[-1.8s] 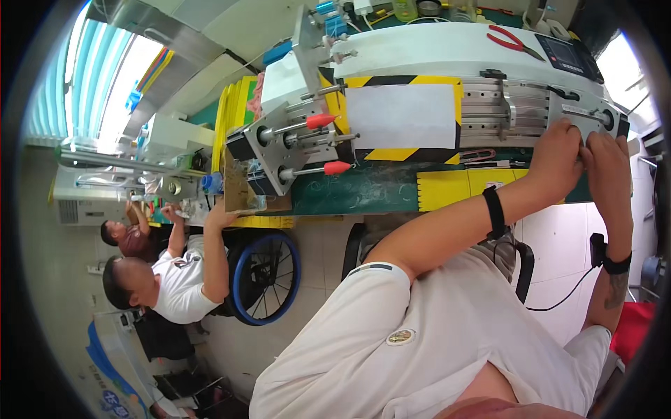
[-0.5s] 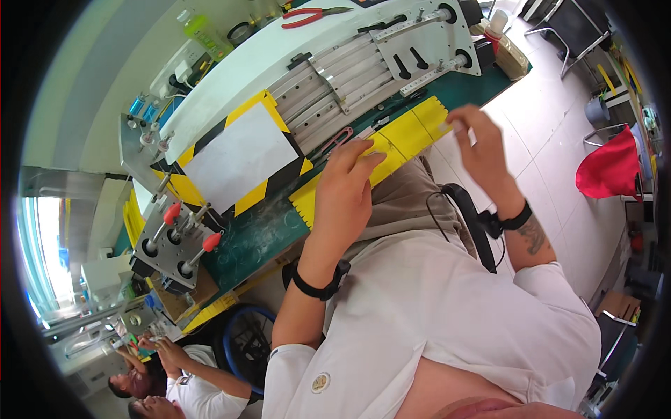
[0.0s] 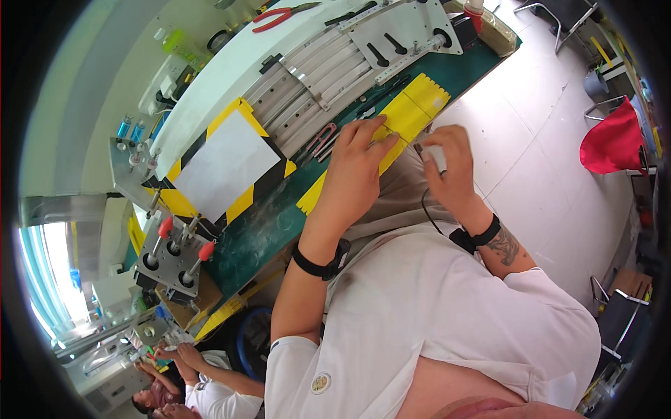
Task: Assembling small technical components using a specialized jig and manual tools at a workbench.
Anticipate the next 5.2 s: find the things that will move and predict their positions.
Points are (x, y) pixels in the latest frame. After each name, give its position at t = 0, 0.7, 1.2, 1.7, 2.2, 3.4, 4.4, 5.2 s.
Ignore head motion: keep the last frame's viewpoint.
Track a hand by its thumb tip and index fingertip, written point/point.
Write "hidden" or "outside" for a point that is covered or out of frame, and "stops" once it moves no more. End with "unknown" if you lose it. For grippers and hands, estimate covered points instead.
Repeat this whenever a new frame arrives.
yellow notched strip: (380, 139) (442, 107) (474, 71) (479, 69) (481, 67) (477, 74) stops
long plastic-wrapped beige bundle: (495, 31) outside outside (486, 10) stops
left hand: (373, 160)/(396, 137) (425, 147)/(441, 113) (474, 99)/(481, 69) (458, 102)/(469, 81) (457, 100)/(471, 79) (426, 116)/(424, 120) (389, 108)/(391, 96) (379, 96)/(367, 75)
right hand: (431, 154)/(429, 141) (489, 42)/(491, 20) (496, 40)/(499, 19) (493, 92)/(495, 89) (492, 84)/(494, 83) (440, 120)/(444, 117) (431, 85)/(438, 84) (432, 115)/(438, 117)

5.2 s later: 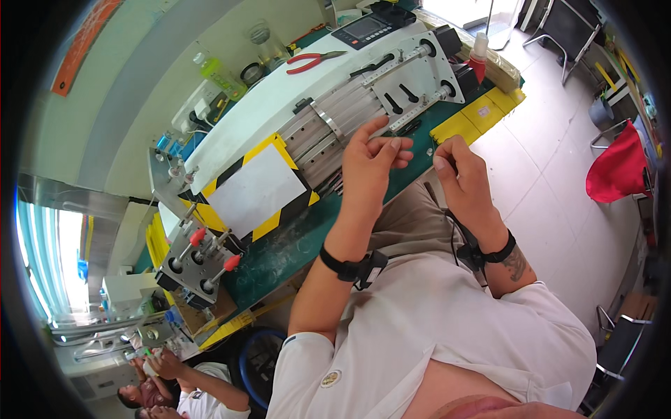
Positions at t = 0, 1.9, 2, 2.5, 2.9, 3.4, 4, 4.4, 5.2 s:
left hand: (395, 139)/(385, 119) (263, 301)/(232, 255) (277, 293)/(248, 243) (281, 287)/(261, 242) (270, 280)/(251, 240) (272, 284)/(253, 243) (269, 284)/(248, 242) (268, 286)/(247, 243) (264, 289)/(247, 244)
right hand: (438, 157)/(443, 160) (375, 214)/(375, 212) (395, 198)/(393, 199) (347, 233)/(338, 231) (407, 149)/(394, 123) (391, 120)/(389, 95) (398, 142)/(397, 142) (421, 122)/(415, 84) (410, 115)/(400, 84)

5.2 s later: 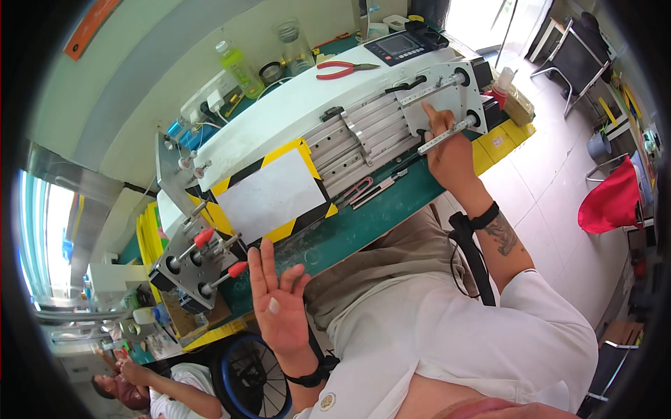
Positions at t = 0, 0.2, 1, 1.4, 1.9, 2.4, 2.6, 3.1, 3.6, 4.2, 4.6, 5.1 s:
right hand: (429, 138)/(424, 105) (412, 107)/(417, 79) (408, 113)/(401, 78) (396, 128)/(395, 116) (480, 103)/(485, 100) (461, 94)/(475, 109) (462, 96)/(478, 108) (462, 98)/(476, 110) (480, 139)/(479, 129) (461, 167)/(452, 151) (469, 102)/(478, 103) (461, 94)/(477, 109)

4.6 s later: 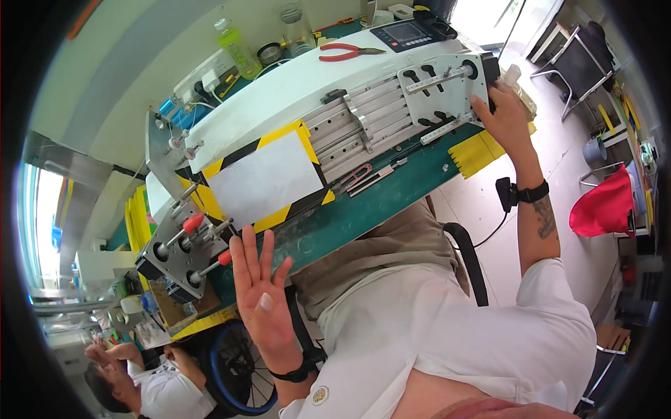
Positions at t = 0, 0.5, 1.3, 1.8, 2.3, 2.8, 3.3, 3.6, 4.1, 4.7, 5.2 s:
left hand: (268, 295)/(236, 236) (266, 298)/(235, 239) (289, 293)/(256, 243) (279, 274)/(257, 231) (263, 234)/(272, 216) (416, 201)/(428, 181) (461, 165)/(474, 154) (457, 165)/(473, 154) (457, 165)/(475, 152) (438, 175)/(436, 174) (415, 143)/(413, 143)
right hand: (473, 95)/(482, 97) (465, 86)/(480, 103) (354, 216)/(341, 196) (269, 242)/(253, 235) (351, 197)/(324, 186) (509, 179)/(507, 174) (507, 152)/(509, 153) (508, 149)/(509, 147) (511, 143)/(511, 144) (450, 181)/(454, 178) (466, 90)/(470, 93)

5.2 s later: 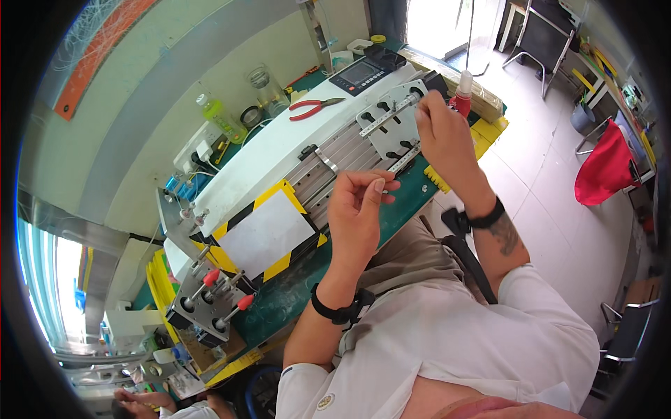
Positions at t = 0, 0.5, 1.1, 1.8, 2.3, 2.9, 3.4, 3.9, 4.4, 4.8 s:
left hand: (382, 178)/(381, 178) (370, 159)/(366, 144) (361, 160)/(347, 143) (365, 141)/(352, 125) (371, 267)/(379, 242) (259, 320)/(242, 268) (255, 279)/(259, 260) (224, 268)/(229, 257) (249, 312)/(248, 293) (338, 200)/(326, 161)
right hand: (420, 115)/(424, 116) (411, 130)/(413, 128) (418, 166)/(421, 166) (409, 177)/(414, 177) (423, 199)/(425, 203) (269, 273)/(252, 270) (272, 232)/(254, 223) (266, 258)/(233, 242) (376, 178)/(364, 157) (427, 118)/(446, 121)

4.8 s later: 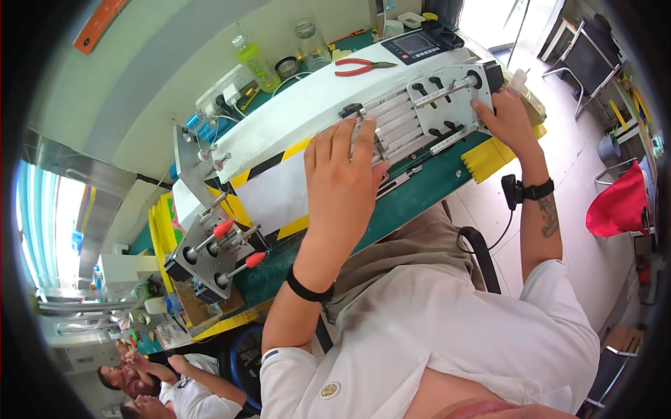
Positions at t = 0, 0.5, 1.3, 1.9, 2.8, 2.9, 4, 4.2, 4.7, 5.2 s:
left hand: (374, 165)/(373, 122) (385, 181)/(386, 122) (427, 207)/(432, 181) (437, 172)/(428, 134) (390, 181)/(391, 177) (390, 181)/(391, 176) (395, 86)/(410, 76) (402, 110)/(418, 102) (410, 102)/(434, 81) (419, 105)/(442, 89)

